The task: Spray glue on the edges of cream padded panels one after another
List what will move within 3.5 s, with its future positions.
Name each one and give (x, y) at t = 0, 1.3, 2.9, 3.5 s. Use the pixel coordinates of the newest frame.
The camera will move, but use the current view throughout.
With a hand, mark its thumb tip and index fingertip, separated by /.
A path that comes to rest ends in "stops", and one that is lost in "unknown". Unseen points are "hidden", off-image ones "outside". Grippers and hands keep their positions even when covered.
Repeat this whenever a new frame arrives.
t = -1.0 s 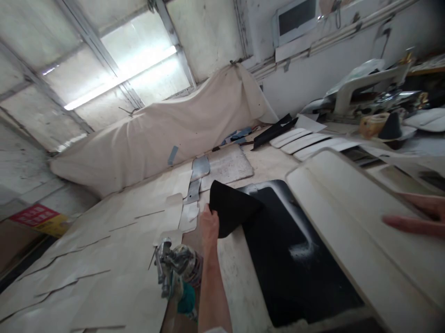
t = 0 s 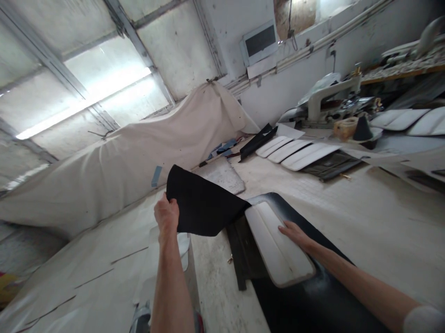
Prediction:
black masking sheet with cut-out: (261, 231) (266, 244) (289, 278) (292, 281)
left hand: (171, 200)/(172, 196) (174, 207)/(175, 202) outside/(272, 310) (238, 284)/(228, 269)
right hand: (275, 226)/(276, 230) (268, 254)/(260, 236) (273, 250)/(267, 250) (272, 259)/(262, 246)

